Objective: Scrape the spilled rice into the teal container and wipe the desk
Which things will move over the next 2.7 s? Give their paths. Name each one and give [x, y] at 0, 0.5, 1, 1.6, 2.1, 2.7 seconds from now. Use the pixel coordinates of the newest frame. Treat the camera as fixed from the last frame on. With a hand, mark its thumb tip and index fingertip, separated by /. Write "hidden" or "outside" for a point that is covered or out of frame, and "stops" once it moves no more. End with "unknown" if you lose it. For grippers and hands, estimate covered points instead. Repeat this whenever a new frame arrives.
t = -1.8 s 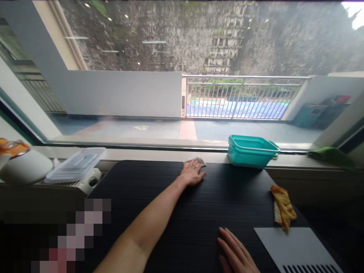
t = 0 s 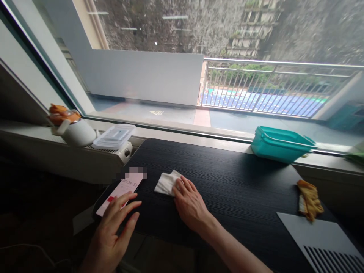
white paper wipe: [169, 184] [176, 170] [176, 177] [118, 189] [120, 203] [137, 201]
smartphone with pink screen: [121, 193] [121, 193] [126, 191] [84, 191] [93, 190] [116, 185]
left hand: [135, 216]/[140, 205] [123, 211]/[126, 201] [130, 196]/[120, 180] [89, 195]/[69, 175] [98, 195]/[79, 178] [121, 189]/[105, 174]
right hand: [174, 199]/[171, 192] [169, 193]/[170, 178] [175, 201]/[174, 182] [118, 203]/[116, 193] [103, 245]/[106, 215] [116, 243]/[126, 210]

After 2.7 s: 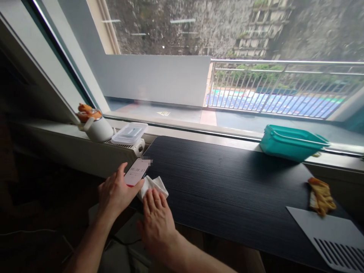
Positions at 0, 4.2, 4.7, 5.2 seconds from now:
white paper wipe: [153, 189] [157, 134] [153, 140] [259, 153]
smartphone with pink screen: [135, 174] [142, 180] stops
right hand: [136, 223]/[143, 197] [159, 140]/[157, 141] [154, 147]/[152, 145] [242, 157]/[243, 154]

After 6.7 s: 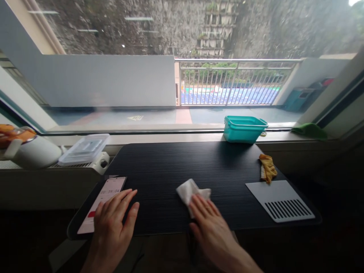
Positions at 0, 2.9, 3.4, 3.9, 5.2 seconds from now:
white paper wipe: [193, 195] [277, 187] [286, 195] stops
yellow cloth: [267, 168] [267, 168] [253, 150] [192, 169] [193, 178]
right hand: [194, 223]/[189, 202] [273, 204]/[262, 192] [252, 147]/[251, 150] [201, 164]/[197, 164] [203, 169]/[203, 172]

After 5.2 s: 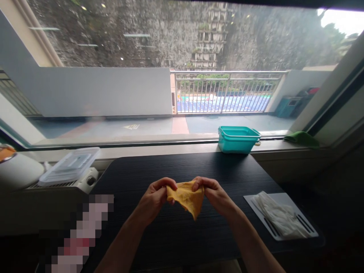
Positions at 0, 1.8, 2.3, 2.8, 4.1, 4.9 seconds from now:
yellow cloth: [187, 198] [254, 175] [266, 180] [239, 181] [237, 167] [236, 167]
right hand: [195, 190]/[196, 193] [243, 179]/[236, 177] [262, 180]/[253, 175] [239, 181]/[233, 175] [237, 170]/[232, 172] [236, 172]/[231, 172]

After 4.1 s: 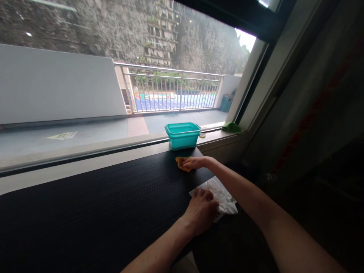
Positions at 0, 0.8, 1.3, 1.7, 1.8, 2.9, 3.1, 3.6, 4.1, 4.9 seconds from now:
yellow cloth: [183, 163] [182, 163] [183, 163] [182, 164] [183, 164] [200, 161] [203, 161] [201, 157] [200, 157] [195, 153]
left hand: [216, 211]/[219, 209] [195, 217]/[200, 201] [191, 219]/[196, 202] [187, 215]/[192, 198] [186, 215]/[190, 197] [195, 232]/[202, 209] [198, 229]/[205, 206] [217, 215]/[219, 200] [202, 205]/[204, 188] [178, 225]/[186, 207]

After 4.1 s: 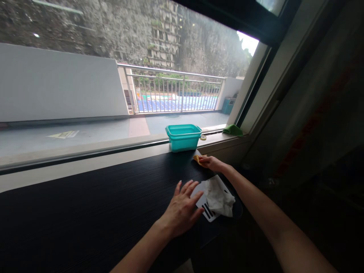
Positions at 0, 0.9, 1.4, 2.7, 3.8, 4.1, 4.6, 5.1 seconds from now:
white paper wipe: [219, 197] [219, 197] [219, 197] [219, 197] [219, 197] [209, 175] [215, 177] [215, 177]
yellow cloth: [200, 159] [195, 155] [197, 160] [191, 168] [224, 224] [230, 209] [208, 201] [233, 212]
grey slotted scraper: [212, 197] [212, 197] [212, 197] [212, 197] [202, 194] [200, 175] [207, 175] [207, 175]
left hand: [201, 209]/[204, 192] [176, 230]/[184, 211] [172, 211]/[176, 194] [76, 246]/[81, 217] [183, 200]/[189, 192] [185, 182]/[188, 177] [186, 179]/[187, 170] [187, 184]/[191, 178]
right hand: [196, 162]/[194, 160] [196, 161]/[192, 158] [197, 162]/[192, 161] [174, 176]/[175, 168] [226, 238]/[216, 226] [230, 222]/[220, 210] [206, 206]/[200, 194] [238, 223]/[227, 213]

